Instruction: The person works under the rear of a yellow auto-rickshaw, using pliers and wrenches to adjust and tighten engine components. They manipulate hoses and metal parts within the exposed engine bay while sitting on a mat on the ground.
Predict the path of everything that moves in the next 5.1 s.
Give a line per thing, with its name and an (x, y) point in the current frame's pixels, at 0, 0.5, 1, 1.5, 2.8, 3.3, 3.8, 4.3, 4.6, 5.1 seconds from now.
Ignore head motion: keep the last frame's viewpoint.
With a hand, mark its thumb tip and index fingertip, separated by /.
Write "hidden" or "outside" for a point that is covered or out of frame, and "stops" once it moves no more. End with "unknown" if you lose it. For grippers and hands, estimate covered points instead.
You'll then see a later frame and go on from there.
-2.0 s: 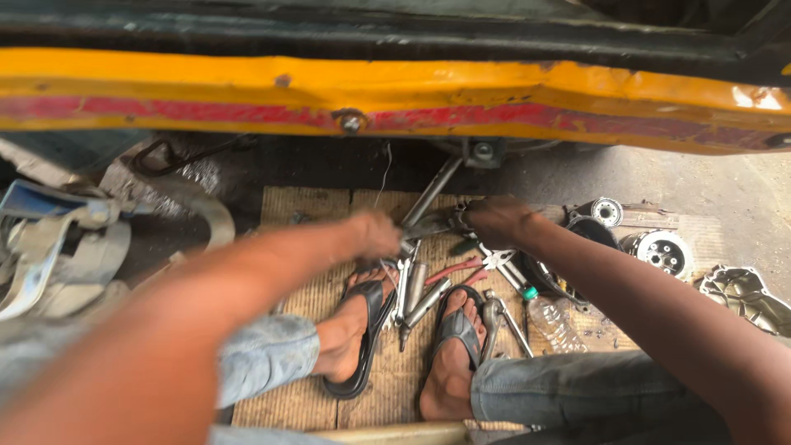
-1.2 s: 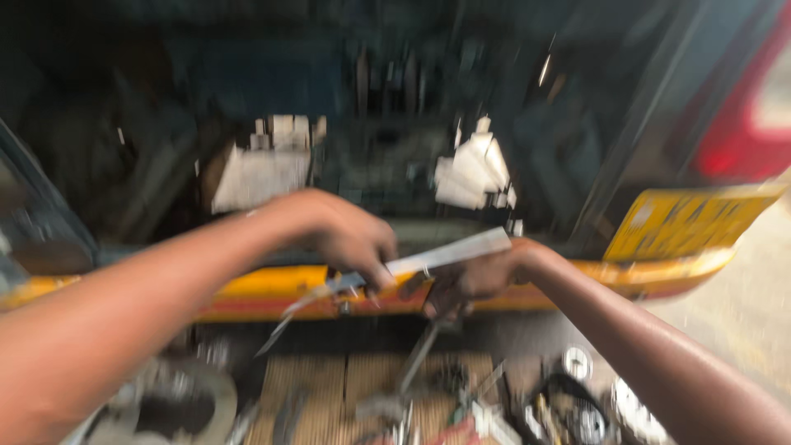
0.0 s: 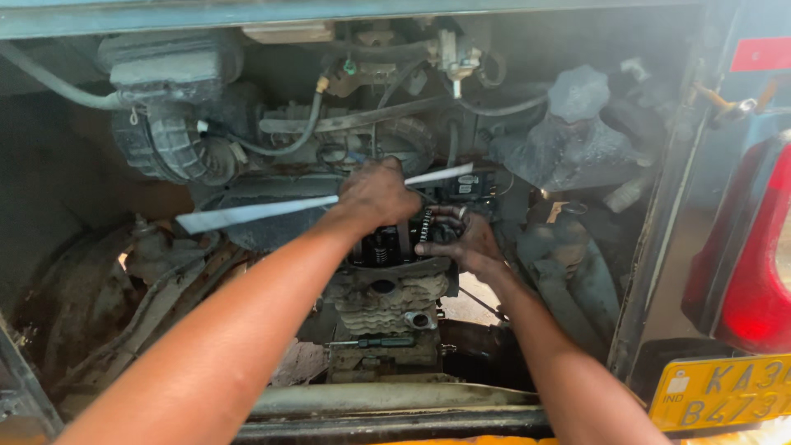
long white plastic strip: (329, 200) (369, 200) (380, 197) (373, 192) (376, 180) (375, 171) (368, 193) (360, 197) (358, 202) (343, 207)
round metal sprocket: (426, 229) (416, 239) (416, 243) (413, 240) hidden (420, 242) (421, 237) stops
dark metal timing chain: (428, 222) (417, 235) (413, 240) (411, 236) hidden (421, 239) (422, 234) (424, 234) (426, 230) (427, 239)
left hand: (408, 199)/(391, 171) (450, 212)/(424, 179) (437, 218)/(433, 197) (446, 216)/(434, 188) (433, 217)/(435, 201) (440, 215)/(442, 193) (431, 207)/(424, 187) (425, 208)/(418, 193) (426, 206)/(415, 190) (424, 216)/(406, 200)
right hand: (418, 253)/(429, 211) (429, 248)/(439, 213) (440, 240)/(445, 234) (443, 232)/(442, 213) (425, 243)/(445, 221) (431, 246)/(436, 233) (430, 248)/(430, 228) stops

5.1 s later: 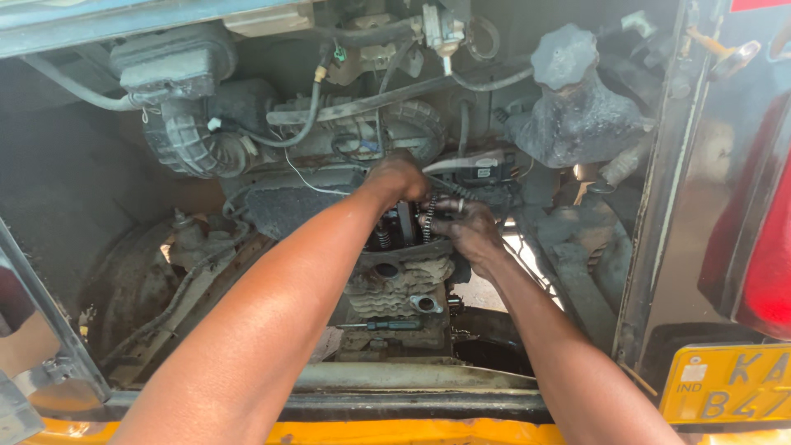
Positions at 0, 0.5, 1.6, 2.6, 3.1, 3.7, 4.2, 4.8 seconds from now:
long white plastic strip: (350, 194) (339, 188) (358, 160) (237, 116) (283, 192) (348, 285) (356, 255) (394, 244)
round metal sprocket: (426, 220) (420, 202) hidden (334, 183) (360, 214) (398, 260) (362, 290) (364, 288)
dark metal timing chain: (428, 221) (432, 212) (437, 218) (434, 215) (437, 215) (462, 221) (442, 246) hidden
left hand: (426, 199)/(409, 183) (427, 202)/(416, 186) (392, 178)/(389, 167) (359, 205)/(359, 190) (358, 211)/(358, 197) (385, 217)/(383, 212) (348, 245)/(355, 253) (401, 247)/(400, 255)
right hand: (427, 228)/(428, 209) (429, 227)/(430, 207) (427, 223)/(434, 206) (424, 226)/(430, 206) (446, 201)/(453, 204) (460, 216)/(474, 221) (441, 241)/(453, 243) (414, 246)/(416, 243)

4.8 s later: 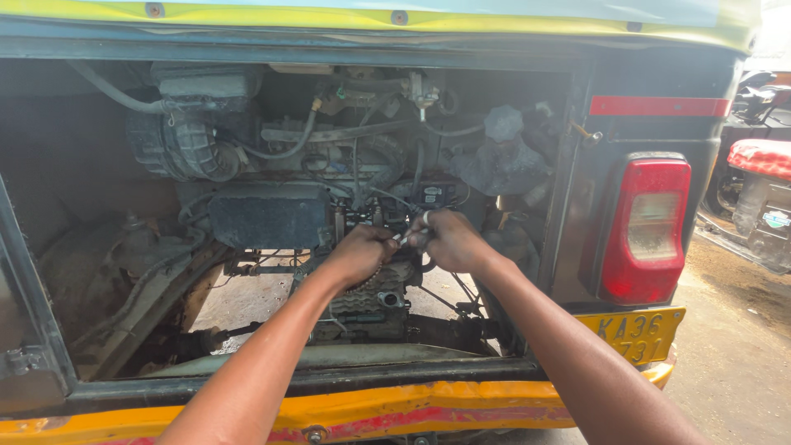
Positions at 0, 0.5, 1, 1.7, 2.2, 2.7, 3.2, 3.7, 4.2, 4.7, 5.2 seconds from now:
long white plastic strip: (393, 242) (362, 234) (366, 242) (376, 236) (395, 253) (384, 246) (359, 303) (357, 314) (361, 329) (359, 328) (371, 308)
round metal sprocket: (366, 276) hidden hidden (360, 270) (378, 265) (363, 260) (377, 272) (373, 274) (374, 271) (375, 267) (376, 264)
left hand: (398, 244)/(394, 252) (370, 230)/(376, 238) (371, 240)/(366, 241) (372, 229)/(376, 240) (395, 263)/(388, 270) (383, 258)/(382, 267) (392, 239)/(396, 237) (377, 233)/(377, 235) (378, 242)/(372, 241) (377, 234)/(377, 235) (384, 233)/(390, 232)
right hand: (411, 243)/(411, 241) (381, 237)/(374, 208) (391, 240)/(385, 229) (392, 219)/(387, 215) (412, 217)/(419, 214) (414, 214)/(418, 213) (399, 228)/(401, 227) (383, 229)/(382, 220) (396, 235)/(386, 228) (396, 232)/(386, 228) (401, 218)/(395, 211)

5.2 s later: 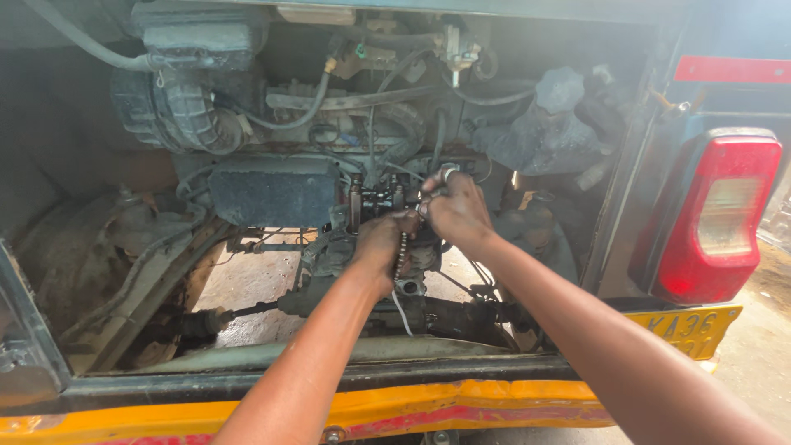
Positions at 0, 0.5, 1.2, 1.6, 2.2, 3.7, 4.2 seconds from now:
long white plastic strip: (398, 304) (390, 303) (317, 327) (385, 325) (348, 239) stops
round metal sprocket: (402, 252) (402, 253) (421, 251) (413, 288) outside outside outside
left hand: (412, 217)/(418, 216) (409, 220)/(423, 211) (426, 247)/(435, 235) (396, 253)/(392, 242) (425, 320)/(440, 309) outside outside
right hand: (432, 200)/(425, 191) (461, 192)/(453, 188) (432, 208)/(432, 202) (435, 296)/(429, 290) outside/(545, 435) outside outside

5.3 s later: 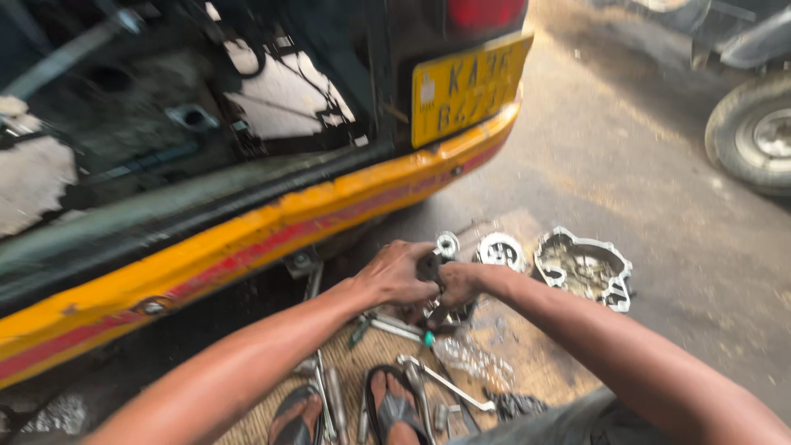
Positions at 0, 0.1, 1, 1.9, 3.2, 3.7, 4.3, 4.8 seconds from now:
red-handled pliers: (433, 274) (432, 277) outside outside outside outside outside outside
left hand: (426, 289)/(428, 252) (435, 278)/(446, 236) outside outside (278, 33)/(271, 11) (287, 20)/(277, 11) (282, 16)/(272, 4) (281, 2)/(279, 4)
right hand: (433, 325)/(431, 315) (426, 319)/(413, 312) outside outside outside outside stops

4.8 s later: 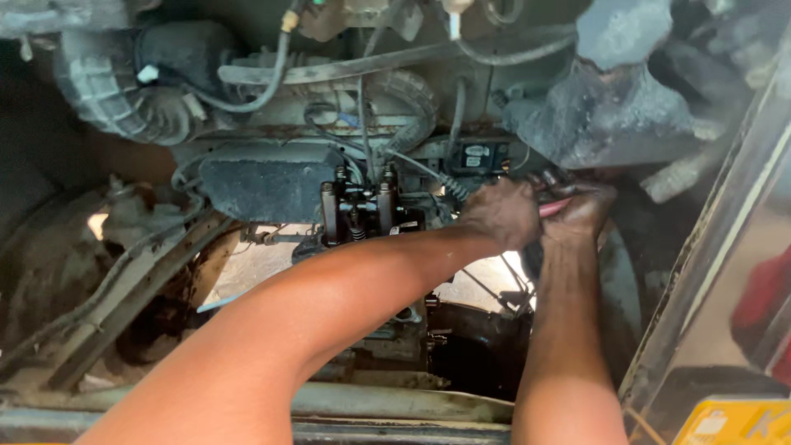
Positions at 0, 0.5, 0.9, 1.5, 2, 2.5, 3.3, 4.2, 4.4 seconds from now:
red-handled pliers: (545, 204) (544, 206) (542, 192) (552, 199) (540, 200) (539, 198) (542, 204) (539, 203) (526, 214)
left hand: (526, 205)/(520, 198) (521, 228)/(511, 213) (530, 220)/(515, 204) (528, 226)/(511, 212) (522, 226)/(526, 182) (526, 233)/(508, 216) (541, 227)/(521, 211) (523, 237)/(518, 233) (527, 252)/(521, 244)
right hand: (587, 170)/(576, 158) (591, 164)/(572, 153) (600, 168)/(583, 151) (599, 169)/(580, 159) (578, 177)/(561, 169) (589, 164)/(564, 175) (576, 173)/(571, 173) (606, 162)/(573, 156) (572, 158)/(561, 158)

